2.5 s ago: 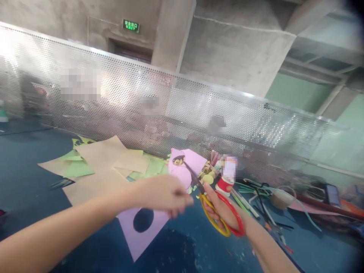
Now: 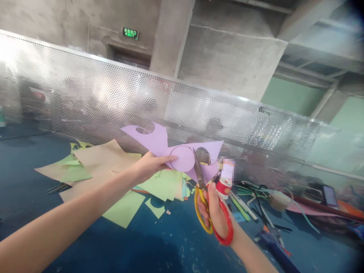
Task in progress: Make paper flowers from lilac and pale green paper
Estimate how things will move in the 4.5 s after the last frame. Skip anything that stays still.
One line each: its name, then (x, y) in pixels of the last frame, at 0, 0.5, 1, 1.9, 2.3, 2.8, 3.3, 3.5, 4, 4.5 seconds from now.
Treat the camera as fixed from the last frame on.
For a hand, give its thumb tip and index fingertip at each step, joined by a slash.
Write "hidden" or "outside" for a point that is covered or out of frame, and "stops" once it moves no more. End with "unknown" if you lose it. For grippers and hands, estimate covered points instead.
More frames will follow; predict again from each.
red and yellow handled scissors: (205, 195) (199, 201) (201, 198) (201, 200) stops
lilac paper sheet with round holes: (170, 152) (175, 157) (179, 157) (182, 158) (182, 158) (184, 152) (183, 144) (188, 144) (202, 142) (202, 147)
left hand: (177, 157)/(179, 151) (179, 159)/(180, 152) (187, 169)/(187, 160) (183, 169)/(186, 160) (181, 168)/(184, 159) (174, 163)/(179, 158) (180, 161)/(179, 153) (184, 167)/(181, 157) (185, 173)/(180, 156) (185, 171)/(185, 160)
right hand: (206, 185)/(205, 210) (199, 187)/(197, 215) (205, 184)/(196, 208) (203, 188)/(198, 213) (201, 189)/(199, 214) (199, 188)/(201, 215) (199, 188)/(196, 216) (202, 190)/(194, 214) (203, 189)/(195, 213) (203, 189)/(198, 215)

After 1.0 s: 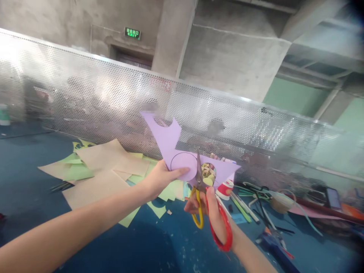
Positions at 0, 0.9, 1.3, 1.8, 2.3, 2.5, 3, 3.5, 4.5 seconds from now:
lilac paper sheet with round holes: (181, 157) (185, 158) (185, 158) (186, 152) (185, 144) (190, 144) (205, 142) (205, 148) (226, 168)
left hand: (189, 169)/(190, 160) (186, 169)/(188, 161) (183, 168)/(187, 159) (177, 163)/(181, 158) (182, 161)/(181, 153) (187, 167)/(183, 158) (187, 173)/(182, 156) (187, 171)/(187, 160) (181, 158)/(185, 155)
right hand: (207, 185)/(198, 208) (206, 188)/(200, 214) (203, 189)/(201, 215) (202, 188)/(203, 216) (201, 188)/(198, 217) (205, 190)/(196, 214) (205, 189)/(198, 214) (206, 189)/(200, 215) (200, 189)/(203, 217)

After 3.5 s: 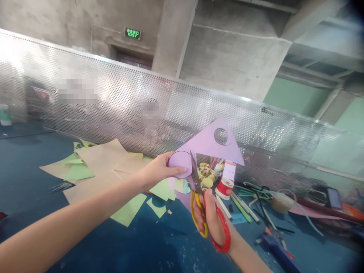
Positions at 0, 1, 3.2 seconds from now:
lilac paper sheet with round holes: (205, 147) (226, 167) (230, 192)
left hand: (188, 170)/(187, 160) (181, 157)/(185, 155) (187, 165)/(186, 158)

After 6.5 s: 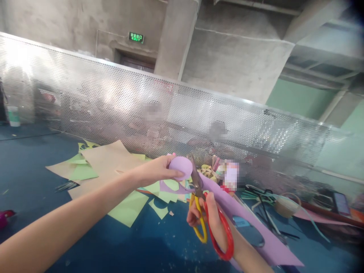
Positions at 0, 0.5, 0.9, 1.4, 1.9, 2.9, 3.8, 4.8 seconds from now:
lilac paper sheet with round holes: (233, 211) (232, 210) (226, 203) (190, 191) (188, 187) (165, 211) (164, 207) (155, 216)
left hand: (185, 175)/(188, 167) (183, 175)/(187, 169) (180, 173)/(184, 169) (175, 173)/(179, 170) (182, 163)/(184, 159) (189, 173)/(188, 172) (187, 170)/(186, 169) (186, 174)/(188, 175)

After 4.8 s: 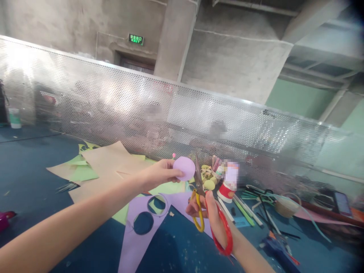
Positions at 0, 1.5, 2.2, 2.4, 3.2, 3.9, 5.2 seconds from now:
red and yellow handled scissors: (205, 204) (201, 210) (201, 209) hidden hidden (194, 250) (195, 250)
lilac paper sheet with round holes: (155, 216) (155, 216) (155, 216) (155, 216) (155, 216) (155, 216) (166, 219)
lilac paper circle: (184, 168) (176, 178) (177, 178) (177, 178) (171, 180) (178, 188) hidden
left hand: (185, 174)/(187, 175) (185, 177)/(186, 181) (186, 178)/(188, 180) (186, 178)/(187, 180) (180, 182)/(180, 183) (183, 186)/(183, 183) (188, 207)/(190, 189)
right hand: (204, 190)/(200, 212) (196, 196)/(195, 221) (195, 195)/(193, 221) unknown

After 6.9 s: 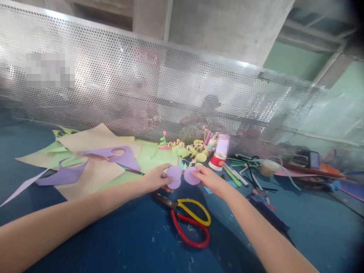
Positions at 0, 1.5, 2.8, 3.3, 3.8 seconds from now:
lilac paper circle: (173, 177) (188, 184) (187, 175) stops
lilac paper circle: (192, 175) (201, 172) (187, 174) stops
left hand: (178, 181)/(177, 171) (193, 190)/(191, 178) (187, 175)/(188, 169) (188, 172)/(188, 168) (188, 170)/(188, 168)
right hand: (190, 173)/(187, 171) (203, 169)/(202, 169) (190, 169)/(193, 170) stops

